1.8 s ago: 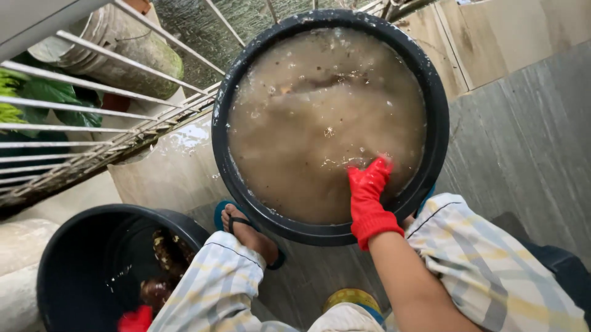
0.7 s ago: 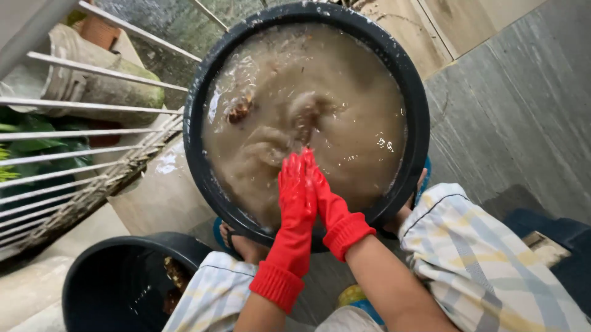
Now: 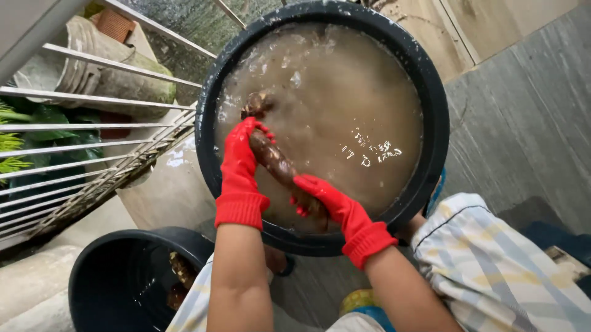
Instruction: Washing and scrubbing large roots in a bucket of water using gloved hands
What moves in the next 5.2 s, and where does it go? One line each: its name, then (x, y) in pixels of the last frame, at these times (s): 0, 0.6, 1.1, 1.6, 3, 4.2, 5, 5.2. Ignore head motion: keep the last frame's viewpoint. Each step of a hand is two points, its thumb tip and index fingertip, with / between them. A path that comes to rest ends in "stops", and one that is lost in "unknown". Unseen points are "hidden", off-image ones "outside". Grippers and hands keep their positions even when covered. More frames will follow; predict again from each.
long slender brown root: (284, 172) (288, 161) (301, 185) (302, 167) (304, 173) (247, 288) (217, 232) (196, 277)
left hand: (250, 119)/(259, 123) (295, 157)/(264, 150) (270, 133)/(276, 136) (290, 176)/(299, 154) (308, 223)/(299, 202) outside/(268, 306) (229, 265)/(258, 229) (246, 286)/(237, 238)
right hand: (295, 176)/(289, 178) (308, 179)/(301, 166) (319, 178)/(307, 198) (324, 173)/(313, 172) (302, 119)/(319, 107) (244, 133)/(251, 193) (217, 324)/(245, 262) outside

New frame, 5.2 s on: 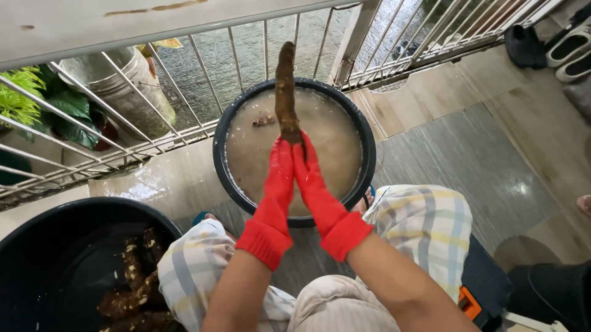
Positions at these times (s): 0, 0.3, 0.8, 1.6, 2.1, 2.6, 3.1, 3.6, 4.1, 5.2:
long slender brown root: (287, 106) (290, 131) (294, 179) (273, 131) (268, 122) (269, 120) (290, 125) (315, 148) (310, 150) hidden
left hand: (288, 149)/(277, 139) (300, 145)/(281, 138) (268, 129)/(271, 133) (269, 83)/(251, 75) (274, 84)/(250, 67) (262, 76)/(246, 67) (307, 117)/(292, 102) (320, 155)/(318, 143) (301, 151)/(301, 143) (305, 189)/(296, 188)
right hand: (328, 178)/(301, 157) (305, 153)/(304, 144) (317, 181)/(302, 187) (289, 163)/(284, 152) (262, 145)/(257, 141) (291, 140)/(279, 146) (315, 134)/(307, 139) (343, 115)/(330, 124) (333, 123)/(326, 129) (291, 169)/(297, 177)

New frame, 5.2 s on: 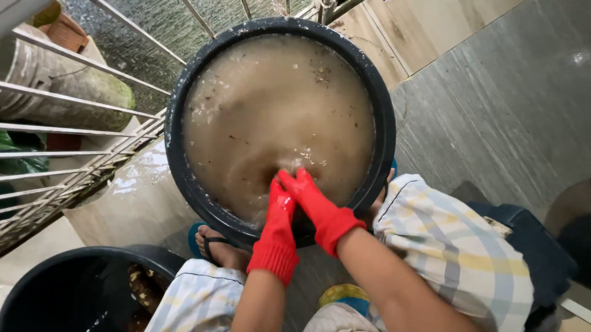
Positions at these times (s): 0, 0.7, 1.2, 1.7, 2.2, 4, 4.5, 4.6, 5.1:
long slender brown root: hidden (292, 178) (267, 156) (267, 152) (277, 169) (99, 319) (115, 325) stops
left hand: (300, 188)/(289, 185) (298, 228)/(304, 215) (283, 185)/(284, 193) (296, 187)/(285, 187) (292, 208)/(273, 196) outside unknown
right hand: (275, 174)/(287, 175) (288, 102)/(280, 110) (259, 146)/(264, 141) (275, 174)/(286, 163) (257, 139)/(280, 117) (308, 207)/(316, 183) (319, 205)/(315, 190) (319, 201)/(319, 182) (300, 202)/(302, 196)

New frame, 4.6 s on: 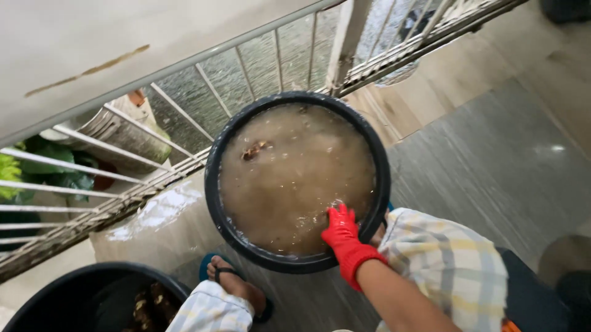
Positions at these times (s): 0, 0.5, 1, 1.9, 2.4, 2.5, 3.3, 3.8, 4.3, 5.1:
thick tapered dark brown root: hidden (316, 235) (294, 206) (303, 202) (313, 233) (310, 236) (311, 226) (310, 215) (313, 220) (312, 226)
right hand: (327, 230)/(328, 214) (313, 222)/(314, 222) (316, 209)/(311, 199) (318, 221)/(317, 205) (329, 226)/(302, 226) (312, 233)/(303, 217) (325, 210)/(290, 229) (319, 206)/(314, 196) (328, 223)/(318, 208) (316, 228)/(314, 202)

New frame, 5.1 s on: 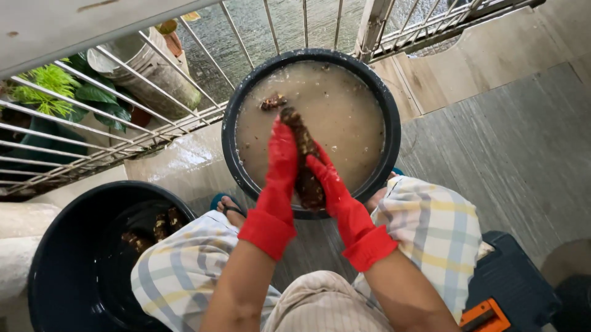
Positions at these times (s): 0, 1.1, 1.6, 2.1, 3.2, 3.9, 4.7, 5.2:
thick tapered dark brown root: (303, 159) (319, 145) (319, 136) (307, 138) (308, 153) (299, 151) (304, 151) (309, 137)
left hand: (286, 128)/(289, 117) (307, 148)/(310, 139) (314, 146)/(303, 144) (312, 136)/(303, 136) (306, 142)/(300, 118) (320, 145)/(292, 125) (311, 118)/(297, 115) (312, 152)/(289, 137)
right hand: (301, 154)/(308, 137) (322, 137)/(316, 144) (306, 132)/(322, 132) (325, 146)/(315, 144) (308, 156)/(302, 156) (291, 184)/(301, 157) (302, 157)/(297, 160) (316, 154)/(318, 143)

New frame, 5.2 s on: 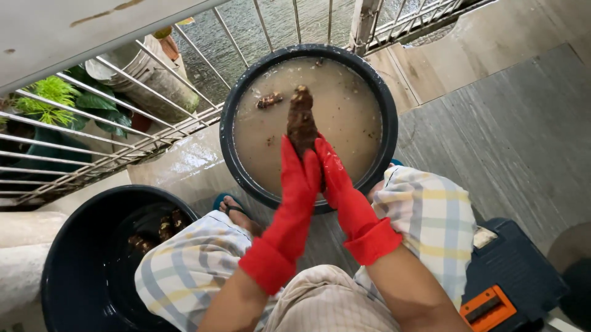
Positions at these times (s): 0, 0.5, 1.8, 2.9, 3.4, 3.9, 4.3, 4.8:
thick tapered dark brown root: (303, 134) (296, 157) (299, 140) (304, 165) (309, 168) (322, 146) (313, 149) (314, 154)
left hand: (306, 149)/(283, 135) (281, 108)/(285, 103) (314, 146)/(279, 139) (291, 161)/(284, 168) (316, 173)/(307, 176) (325, 164)/(316, 157) (304, 163)/(313, 169) (314, 165)/(300, 152)
right hand: (311, 150)/(313, 140) (317, 147)/(296, 157) (304, 154)/(302, 140) (322, 137)/(332, 149) (306, 152)/(328, 139) (319, 123)/(318, 129) (328, 114)/(319, 113) (315, 151)/(329, 140)

